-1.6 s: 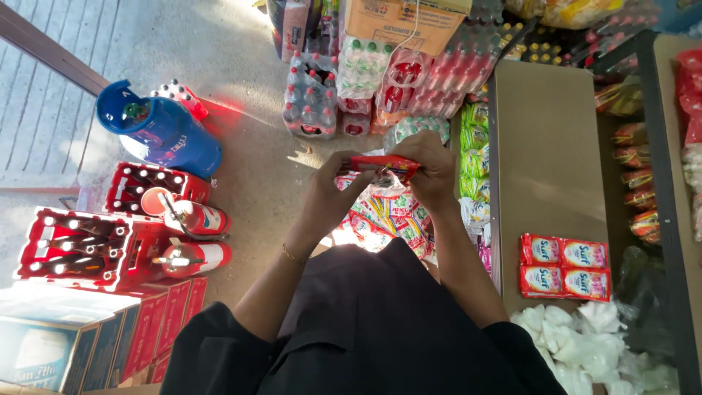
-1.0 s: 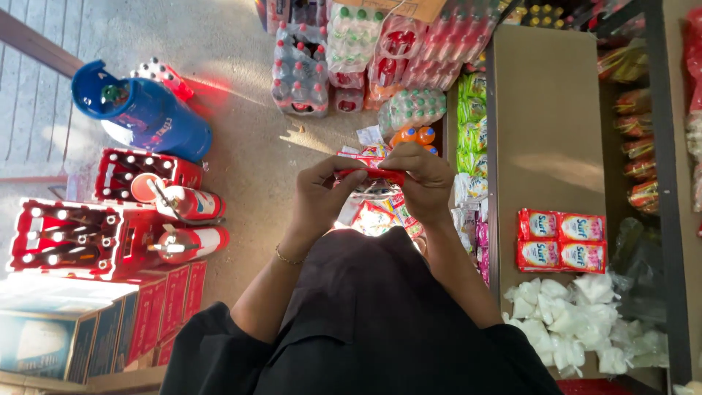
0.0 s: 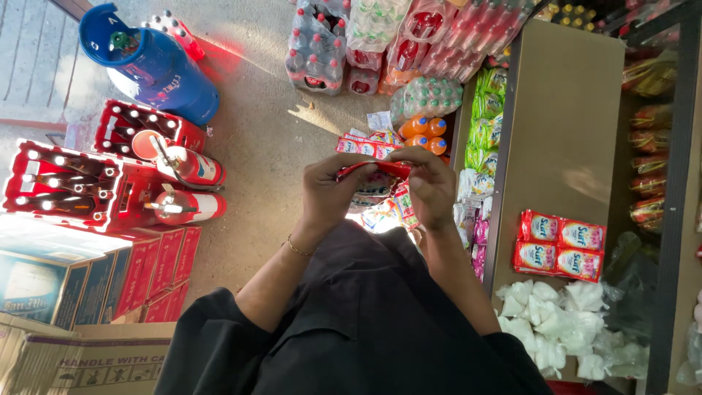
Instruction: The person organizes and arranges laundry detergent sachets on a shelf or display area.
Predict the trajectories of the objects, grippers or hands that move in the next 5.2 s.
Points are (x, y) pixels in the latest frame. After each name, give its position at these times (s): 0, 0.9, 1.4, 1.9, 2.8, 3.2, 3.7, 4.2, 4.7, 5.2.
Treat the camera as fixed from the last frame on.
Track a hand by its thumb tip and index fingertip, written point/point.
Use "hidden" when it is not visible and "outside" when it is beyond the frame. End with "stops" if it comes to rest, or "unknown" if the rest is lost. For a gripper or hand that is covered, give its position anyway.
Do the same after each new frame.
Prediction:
folded red Surf sachet strip: (373, 171) (309, 154) (309, 172) (307, 147) (259, 173) (242, 157) (281, 141) (287, 154) (300, 159) (303, 164)
left hand: (371, 168)/(369, 160) (278, 138)/(275, 133) (231, 184)/(231, 180) (223, 198)/(224, 188) (231, 168)/(237, 158) (231, 149)/(235, 149) (247, 141)/(223, 119) (295, 179)/(264, 161) (299, 181)/(262, 150) (311, 185)/(280, 147)
right hand: (399, 175)/(397, 160) (333, 211)/(330, 180) (335, 230)/(315, 213) (325, 207)/(329, 208) (316, 160)/(292, 140) (279, 214)/(256, 156) (311, 156)/(304, 136) (303, 160)/(296, 140) (294, 164)/(297, 107) (296, 184)/(296, 134)

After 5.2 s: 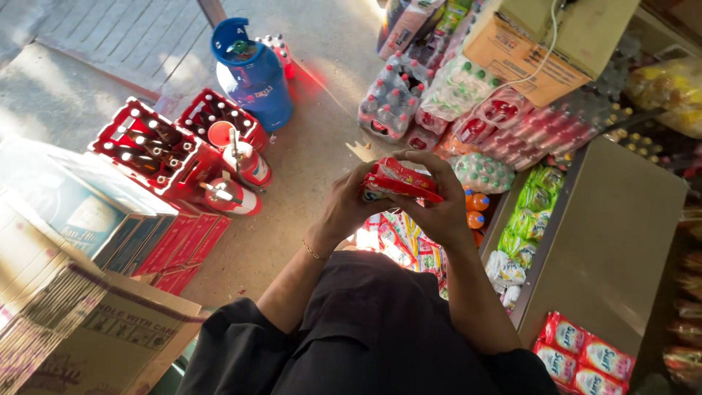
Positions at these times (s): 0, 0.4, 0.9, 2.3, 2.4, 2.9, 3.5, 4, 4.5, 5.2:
folded red Surf sachet strip: (400, 183) (407, 190) (407, 189) (488, 277) (491, 293) (528, 325) (557, 307) (565, 315) (598, 353) (590, 346)
left hand: (395, 204)/(383, 163) (402, 204)/(395, 172) (410, 206)/(397, 177) (444, 292)/(452, 267) (452, 295)/(453, 281) (513, 308)/(501, 298) (545, 292)/(529, 280) (549, 299)/(531, 288) (578, 332)/(562, 313) (514, 351)/(499, 337)
right hand: (390, 198)/(411, 156) (408, 199)/(416, 183) (397, 200)/(407, 170) (568, 268)/(574, 265) (573, 293)/(574, 294) (583, 349)/(578, 356) (603, 324)/(601, 331) (613, 331)/(605, 341) (660, 379)/(648, 388) (596, 375)/(628, 393)

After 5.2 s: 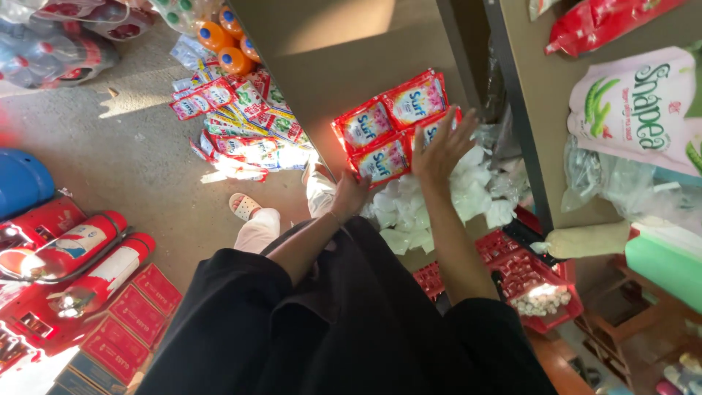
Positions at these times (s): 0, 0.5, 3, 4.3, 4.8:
left hand: (367, 175)/(352, 175) (354, 194)/(347, 193) unknown
right hand: (422, 126)/(456, 109) (410, 136)/(449, 118) unknown

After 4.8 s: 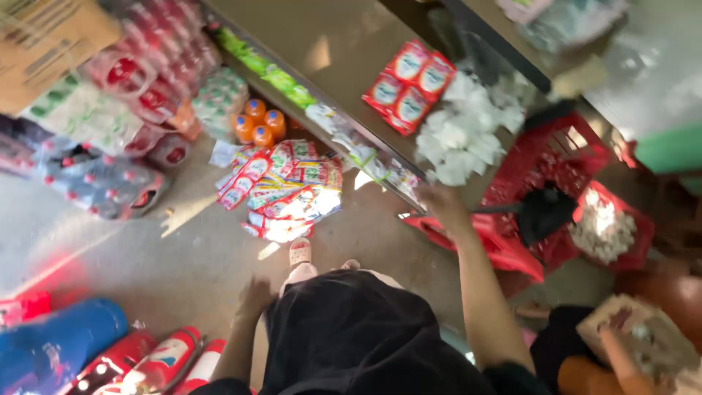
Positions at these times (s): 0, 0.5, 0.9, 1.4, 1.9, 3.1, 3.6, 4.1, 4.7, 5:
long red Surf sachet strip: (244, 180) (244, 180) (244, 180) (244, 180) (235, 170) (282, 222) (259, 206) (324, 189) (297, 163) (281, 141)
left hand: (282, 288)/(278, 285) (268, 305)/(268, 306) (292, 279)/(283, 276) (286, 258)/(279, 249) (289, 259)/(281, 250) (277, 259)/(286, 258) (255, 211)/(234, 195) (334, 213)/(318, 187) (281, 175)/(285, 166) (239, 194)/(232, 190)
right hand: (418, 197)/(414, 194) (366, 231)/(370, 225) (302, 182)/(302, 169) (276, 154)/(282, 134) (255, 180)/(257, 174) (285, 205)/(280, 209) (332, 214)/(318, 201) (307, 140)/(311, 146) (359, 111)/(368, 96) (554, 14)/outside

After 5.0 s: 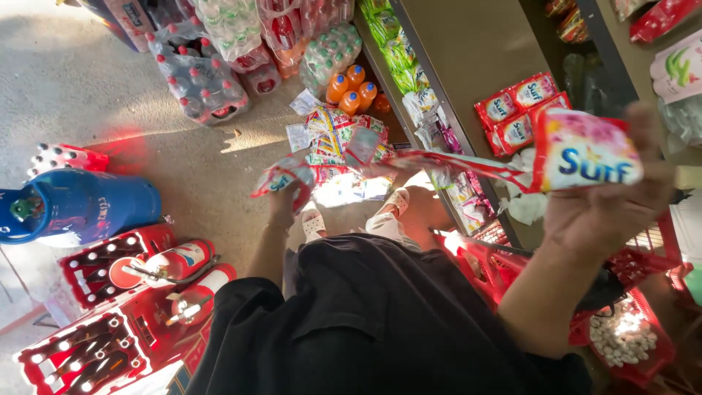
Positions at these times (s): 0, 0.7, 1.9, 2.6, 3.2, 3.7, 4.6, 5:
long red Surf sachet strip: (367, 167) (439, 167) (539, 154) (412, 36) (303, 127) (346, 137) (365, 150) (360, 142)
short red Surf sachet strip: (587, 151) (559, 283) (575, 176) stops
left hand: (298, 181)/(293, 175) (443, 163)/(448, 156) (525, 170)/(528, 167) (441, 14)/outside (231, 74)/(242, 68) (294, 129)/(278, 115) (370, 166)/(364, 136) (359, 130)/(356, 120)
right hand: (595, 184)/(629, 171) (632, 286)/(649, 290) (564, 158)/(576, 158) (398, 154)/(407, 118) (343, 174)/(335, 150) (357, 149)/(352, 128) (385, 148)/(384, 139) (391, 169)/(402, 123)

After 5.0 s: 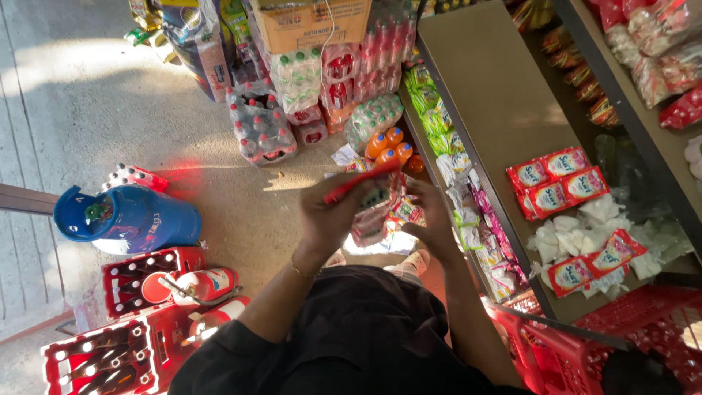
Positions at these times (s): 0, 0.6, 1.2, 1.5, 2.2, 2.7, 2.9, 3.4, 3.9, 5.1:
long red Surf sachet strip: (371, 197) (309, 121) (336, 106) (425, 124) (557, 271) (571, 316) (564, 316) (553, 276) (497, 246) (483, 219)
left hand: (367, 186)/(366, 177) (291, 90)/(288, 93) (356, 42)/(348, 54) (495, 16)/(489, 23) (557, 257)/(553, 257) (589, 312)/(596, 312) (595, 326)/(598, 314) (580, 271)/(581, 255) (552, 208)/(550, 226) (489, 200)/(490, 207)
right hand: (399, 226)/(413, 185) (333, 231)/(338, 186) (350, 211)/(361, 178) (410, 244)/(412, 227) (563, 292)/(579, 287) (562, 309)/(606, 322) (566, 314)/(594, 319) (519, 298)/(537, 294) (473, 284)/(490, 256) (476, 249)/(477, 241)

